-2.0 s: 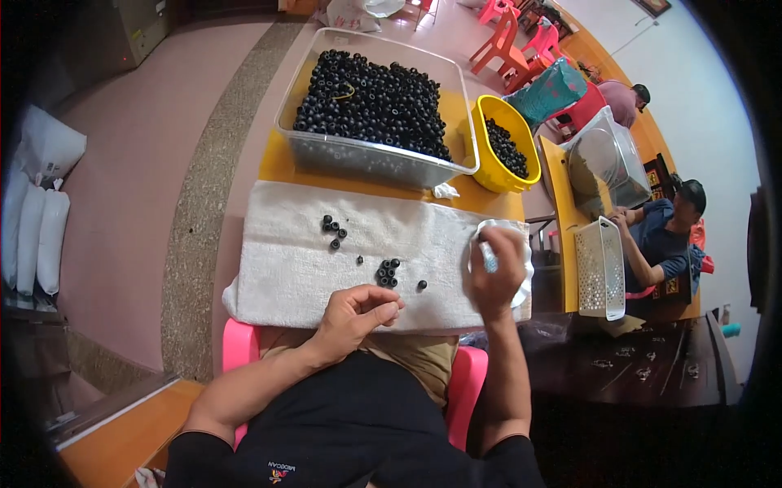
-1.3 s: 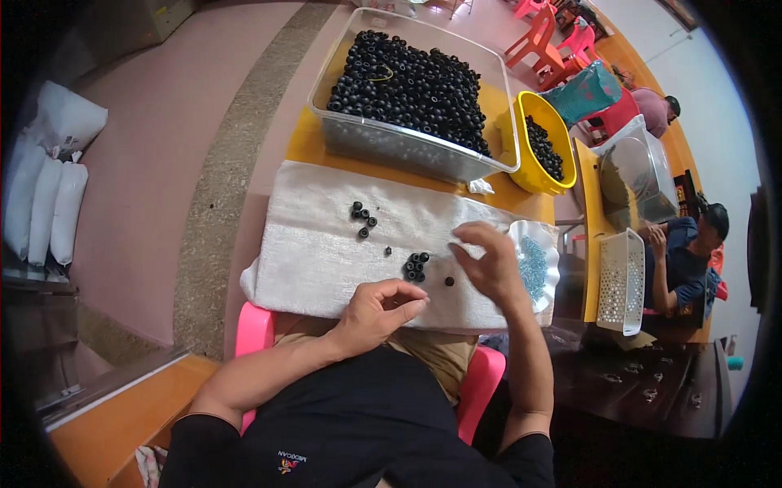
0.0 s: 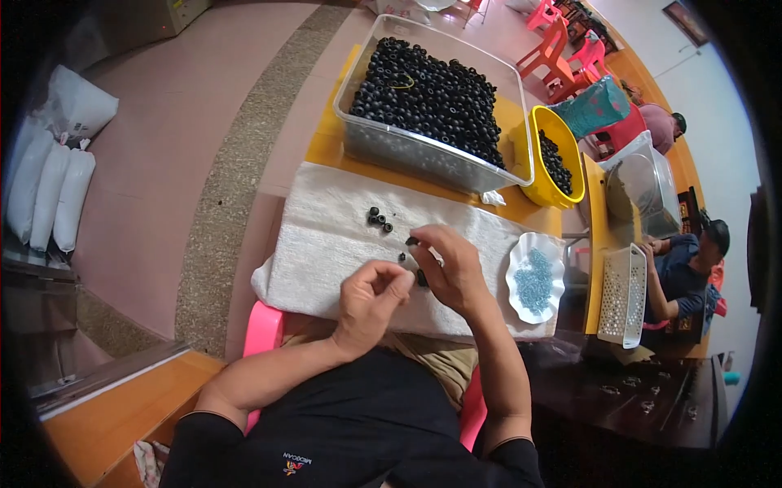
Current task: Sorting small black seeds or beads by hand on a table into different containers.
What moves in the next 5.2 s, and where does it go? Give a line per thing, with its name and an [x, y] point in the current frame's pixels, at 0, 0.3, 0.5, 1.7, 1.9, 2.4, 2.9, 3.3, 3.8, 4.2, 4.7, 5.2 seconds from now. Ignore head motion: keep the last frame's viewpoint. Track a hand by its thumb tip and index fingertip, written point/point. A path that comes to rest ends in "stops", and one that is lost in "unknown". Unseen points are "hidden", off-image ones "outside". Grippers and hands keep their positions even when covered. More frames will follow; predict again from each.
large black bead: [412, 242] [423, 271] [427, 269] [426, 294] [432, 300] [426, 298] [429, 300] stops
left hand: [409, 281]/[408, 279] [409, 277]/[411, 273] [409, 276]/[412, 271] [420, 288]/[422, 285] [424, 299]/[427, 293] [420, 301]/[422, 294] [422, 304]/[423, 297] stops
right hand: [414, 257]/[414, 240] [424, 282]/[427, 265] [431, 278]/[436, 264] [426, 304]/[432, 291] [428, 308]/[437, 294] [453, 305]/[461, 295] [530, 266]/[526, 260] [526, 264]/[524, 259] [534, 265]/[531, 256] [530, 266]/[529, 259] [523, 264]/[521, 259] [537, 262]/[534, 256]

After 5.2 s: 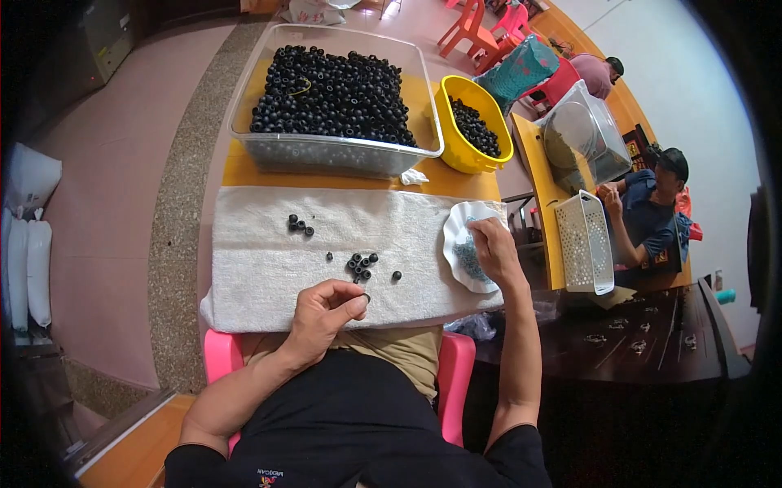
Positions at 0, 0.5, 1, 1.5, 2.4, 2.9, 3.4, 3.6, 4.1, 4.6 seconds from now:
large black bead: [367, 298] [367, 299] [367, 300] [375, 303] [380, 313] stops
left hand: [362, 302]/[362, 294] [363, 303]/[363, 295] [362, 304]/[363, 297] [368, 307]/[371, 299] [376, 316]/[378, 307] [373, 314]/[374, 304] stops
right hand: [477, 231]/[474, 226] [472, 239]/[476, 240] [474, 244]/[473, 238] [391, 303]/[392, 299] [388, 311]/[386, 313] [383, 313]/[381, 309] [381, 276]/[380, 271] [349, 257]/[348, 249] [343, 265]/[332, 255] [340, 265]/[338, 259]

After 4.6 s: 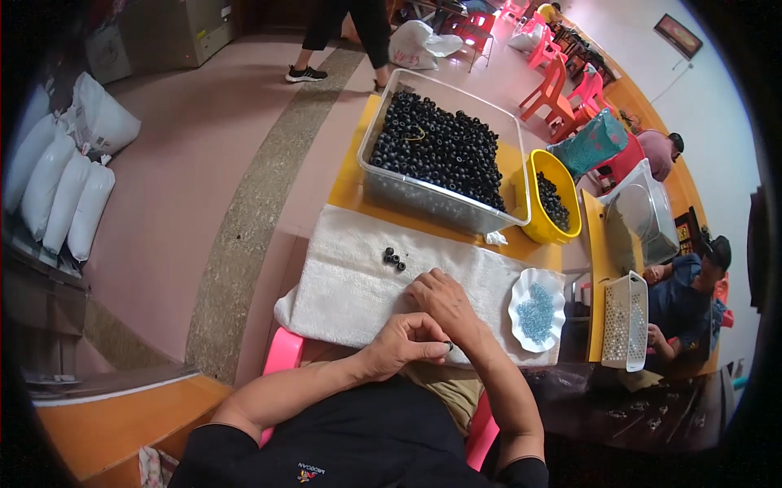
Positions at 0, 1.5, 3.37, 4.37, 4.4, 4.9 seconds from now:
large black bead: [450, 346] [443, 333] [463, 325] hidden hidden hidden
left hand: [443, 348]/[442, 342] [437, 336]/[438, 328] [440, 337]/[445, 327] [437, 332]/[440, 326] [437, 332]/[439, 327] [430, 326]/[433, 321]
right hand: [418, 301]/[417, 295] [449, 332]/[447, 330] [456, 331]/[485, 314] [538, 279]/[546, 270] [548, 270]/[555, 261] [545, 241]/[549, 233]

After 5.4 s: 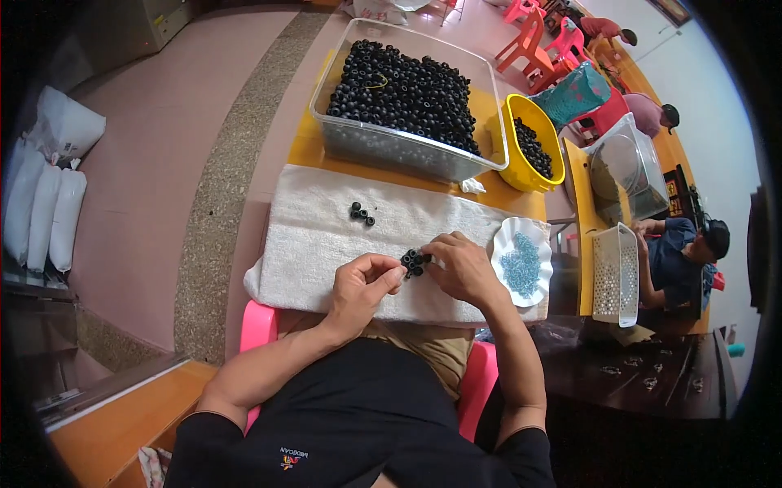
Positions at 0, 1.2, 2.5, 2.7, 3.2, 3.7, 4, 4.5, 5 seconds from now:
large black bead: [418, 271] [418, 271] hidden hidden hidden hidden hidden [418, 295] [417, 297]
left hand: [398, 271]/[401, 267] [394, 264]/[397, 260] [410, 291]/[411, 282] [412, 295]/[410, 285] [414, 306]/[414, 292] [411, 298]/[411, 289] stops
right hand: [434, 265]/[429, 253] [430, 265]/[424, 253] [410, 301]/[417, 284] [411, 306]/[417, 288] [413, 325]/[414, 301] [420, 312]/[424, 293] [427, 307]/[435, 294] [508, 268]/[507, 258] [506, 265]/[504, 264]

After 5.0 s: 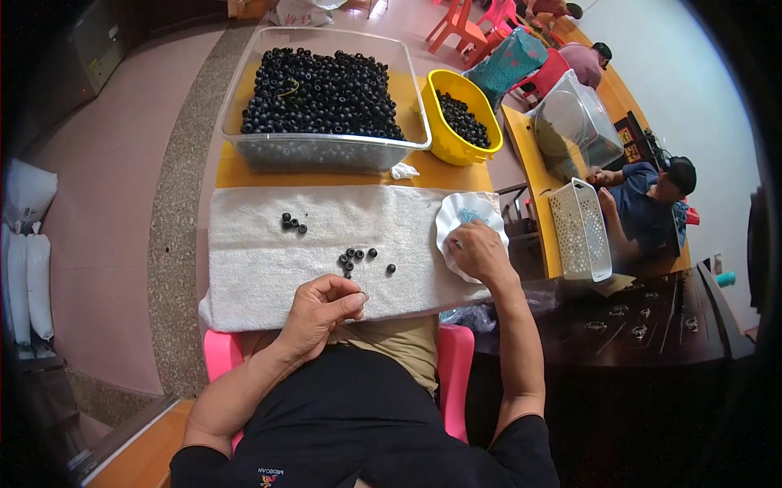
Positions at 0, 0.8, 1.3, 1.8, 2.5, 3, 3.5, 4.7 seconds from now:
large black bead: [364, 296] [364, 295] [366, 298] [367, 303] hidden hidden hidden [383, 317]
left hand: [358, 298]/[357, 292] [358, 296]/[356, 291] [359, 300]/[358, 294] [361, 300]/[365, 298] [364, 307]/[374, 312] [363, 301]/[370, 305] [362, 301]/[369, 305] [375, 320]/[372, 309]
right hand: [455, 245]/[454, 244] [461, 240]/[462, 233] [462, 240]/[470, 238] [442, 258]/[444, 256] [375, 317]/[375, 310] [374, 305]/[377, 296] [373, 309]/[376, 299] [382, 315]/[380, 317]

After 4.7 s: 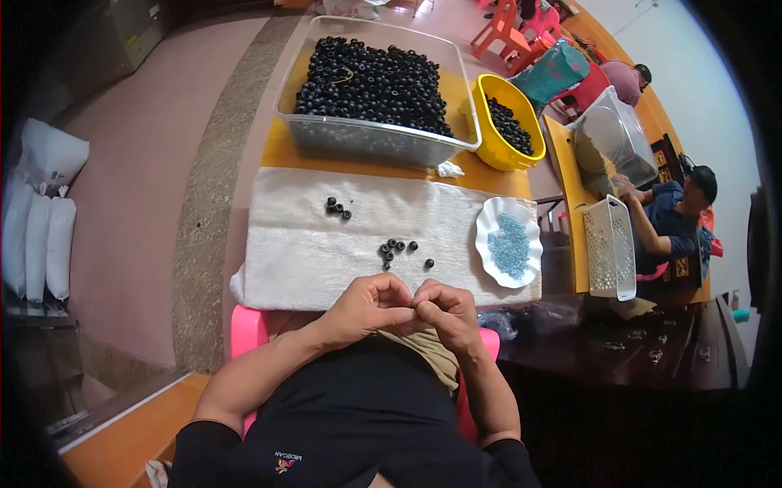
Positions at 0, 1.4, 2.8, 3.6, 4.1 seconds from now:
large black bead: [415, 310] [370, 245] [407, 276] hidden hidden
left hand: [409, 312]/[407, 301] [361, 249]/[361, 241] [400, 285]/[407, 270] [399, 286]/[406, 274] [398, 289]/[404, 275]
right hand: [416, 308]/[413, 310] [385, 274]/[392, 268] [413, 275]/[413, 268] stops

